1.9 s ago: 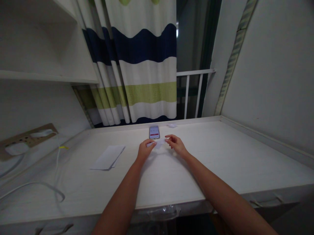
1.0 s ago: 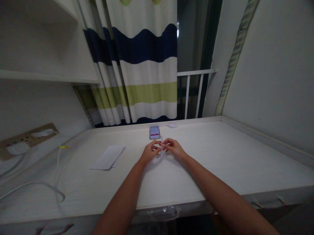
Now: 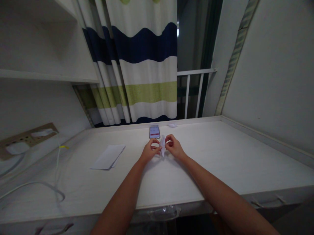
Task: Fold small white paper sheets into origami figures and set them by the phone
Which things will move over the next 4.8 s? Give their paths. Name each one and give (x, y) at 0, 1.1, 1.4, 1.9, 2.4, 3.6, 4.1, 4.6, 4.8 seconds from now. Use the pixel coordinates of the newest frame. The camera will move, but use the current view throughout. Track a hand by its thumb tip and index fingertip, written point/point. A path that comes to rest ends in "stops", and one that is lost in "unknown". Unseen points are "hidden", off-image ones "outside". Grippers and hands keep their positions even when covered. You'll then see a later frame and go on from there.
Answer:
left hand: (163, 147)/(159, 143) (162, 147)/(161, 142) (161, 148)/(161, 142) (157, 148)/(159, 141) (156, 147)/(159, 141) (161, 146)/(156, 141) (163, 149)/(160, 143) (164, 148)/(163, 150) (164, 148)/(163, 150)
right hand: (164, 145)/(165, 142) (163, 148)/(160, 146) (163, 148)/(159, 146) (161, 148)/(157, 144) (163, 144)/(161, 142) (162, 147)/(162, 141) (161, 145)/(161, 145) stops

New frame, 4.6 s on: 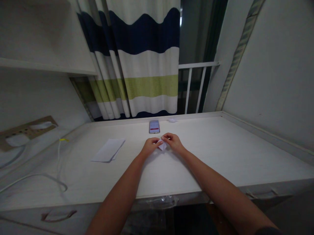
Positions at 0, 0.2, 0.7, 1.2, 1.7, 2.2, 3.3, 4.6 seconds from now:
small folded white origami paper: (162, 144) (162, 145) (163, 145) (162, 143) (160, 139) (160, 138) stops
left hand: (164, 142)/(163, 144) (163, 143)/(163, 144) (163, 141)/(163, 143) (162, 140)/(160, 145) (162, 140)/(161, 141) (164, 142)/(162, 140) (160, 144)/(160, 140) (158, 139)/(158, 136)
right hand: (161, 138)/(161, 140) (161, 138)/(161, 140) (163, 137)/(162, 138) (162, 138)/(161, 139) (162, 139)/(162, 138) (162, 140)/(163, 139) (161, 145)/(161, 138) (161, 140)/(164, 138)

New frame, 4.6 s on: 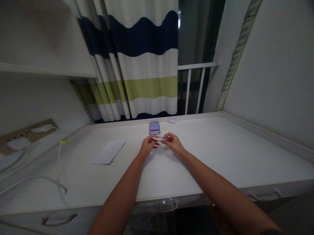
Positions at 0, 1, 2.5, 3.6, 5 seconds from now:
small folded white origami paper: (158, 139) (161, 145) (161, 145) (161, 141) (161, 139)

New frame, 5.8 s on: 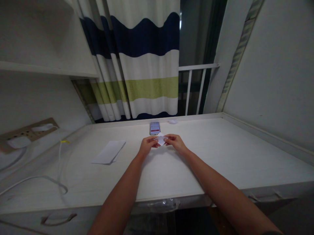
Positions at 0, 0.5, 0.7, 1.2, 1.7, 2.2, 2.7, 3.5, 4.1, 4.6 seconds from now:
left hand: (160, 140)/(160, 138) (160, 140)/(160, 138) (160, 140)/(160, 139) (160, 139)/(161, 140) (161, 141)/(161, 139) (161, 140)/(160, 135) (160, 140)/(161, 141) (161, 140)/(160, 142) (162, 141)/(162, 144) (163, 142)/(163, 145)

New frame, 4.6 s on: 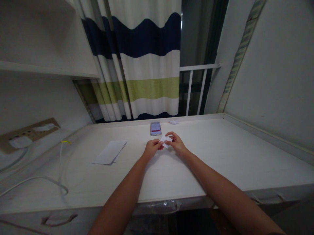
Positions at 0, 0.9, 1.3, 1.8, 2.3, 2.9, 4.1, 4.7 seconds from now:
left hand: (164, 142)/(164, 146) (161, 139)/(158, 137) (163, 142)/(162, 138) stops

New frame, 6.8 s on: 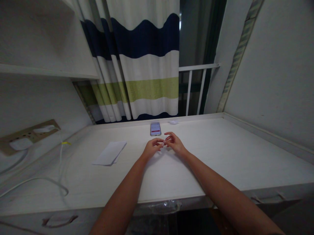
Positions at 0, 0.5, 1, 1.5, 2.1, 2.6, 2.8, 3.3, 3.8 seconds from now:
left hand: (165, 145)/(164, 142) (164, 144)/(162, 139) (161, 143)/(161, 138) (158, 141)/(160, 139) (162, 141)/(161, 140) (165, 147)/(164, 146) (165, 148)/(164, 148) stops
right hand: (163, 142)/(165, 135) (163, 143)/(163, 138) (164, 142)/(163, 139) (164, 141)/(161, 140) (164, 142)/(162, 140) (163, 143)/(162, 143) (163, 142)/(162, 142) (163, 143)/(162, 144) (164, 142)/(163, 142)

